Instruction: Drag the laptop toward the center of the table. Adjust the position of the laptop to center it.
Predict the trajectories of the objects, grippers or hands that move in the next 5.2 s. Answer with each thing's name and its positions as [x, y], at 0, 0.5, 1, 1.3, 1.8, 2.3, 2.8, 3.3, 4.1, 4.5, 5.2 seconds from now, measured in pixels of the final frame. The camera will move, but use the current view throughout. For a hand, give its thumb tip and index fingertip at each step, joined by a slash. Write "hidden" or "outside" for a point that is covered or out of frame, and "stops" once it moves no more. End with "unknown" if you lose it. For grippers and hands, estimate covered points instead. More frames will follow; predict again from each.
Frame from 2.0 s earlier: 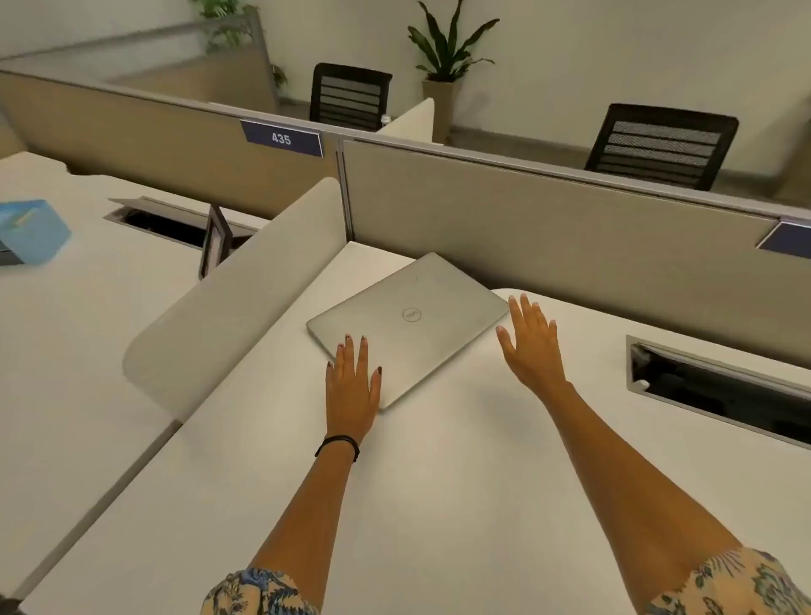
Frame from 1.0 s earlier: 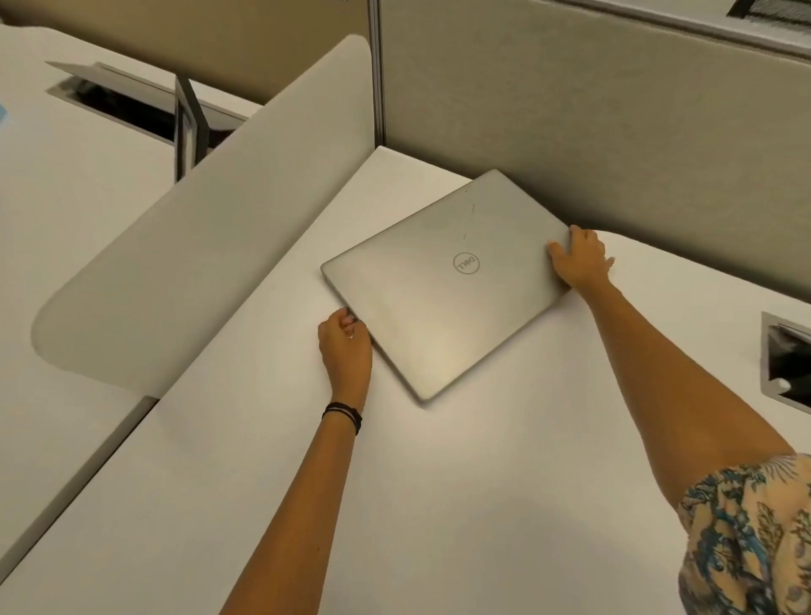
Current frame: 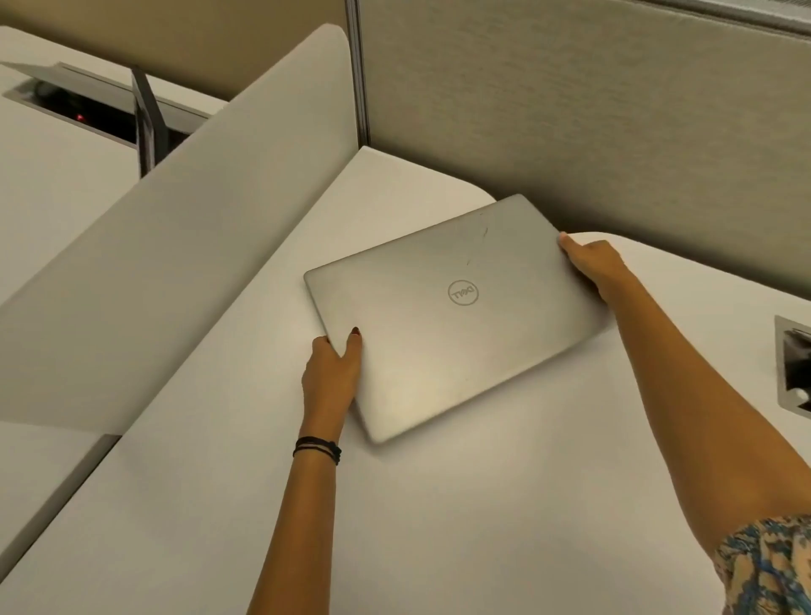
silver Dell laptop: [463, 295] [479, 346] [587, 515] outside outside outside outside outside outside outside outside
left hand: [353, 327]/[347, 343] [348, 344]/[352, 360] [423, 426]/[414, 450] [538, 504]/[512, 521] outside outside outside outside outside outside outside
right hand: [562, 230]/[576, 251] [619, 305]/[616, 353] [805, 552]/[776, 610] outside outside outside outside outside outside outside outside

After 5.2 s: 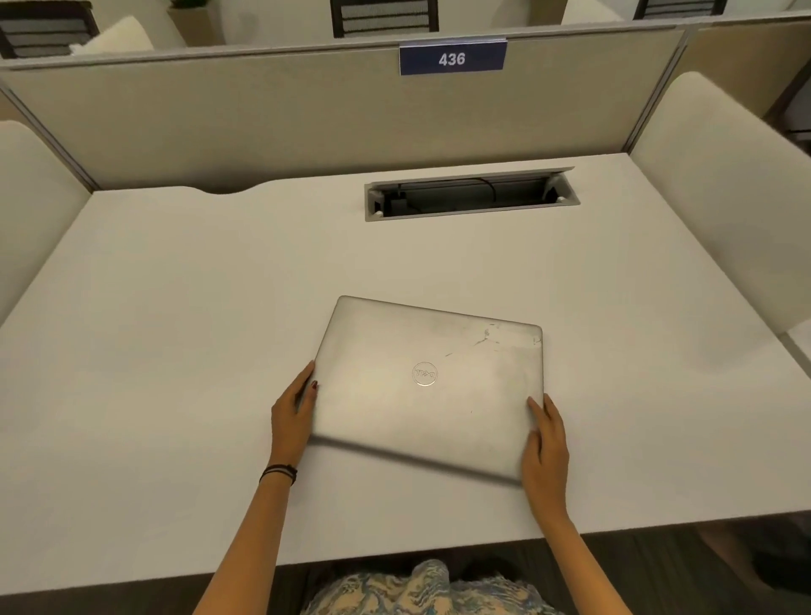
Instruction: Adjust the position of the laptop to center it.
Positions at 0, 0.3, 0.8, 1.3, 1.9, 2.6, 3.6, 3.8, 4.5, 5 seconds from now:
silver Dell laptop: [424, 377] [425, 375] [415, 364] [414, 361] [411, 352] [396, 336] [385, 323] stops
left hand: [317, 384]/[314, 363] [311, 381]/[315, 364] [311, 384]/[317, 366] [312, 379]/[308, 355] [311, 378]/[306, 354] [305, 370]/[297, 346] [283, 362]/[277, 345] [283, 363]/[277, 346] [282, 352]/[277, 336] [291, 362]/[280, 337]
right hand: [536, 431]/[532, 399] [536, 428]/[534, 400] [524, 402]/[519, 373] [521, 392]/[531, 370] [523, 376]/[522, 356] [508, 340]/[502, 324] [497, 334]/[488, 316] [499, 334]/[489, 318] [500, 328]/[490, 320] [484, 330]/[486, 319]

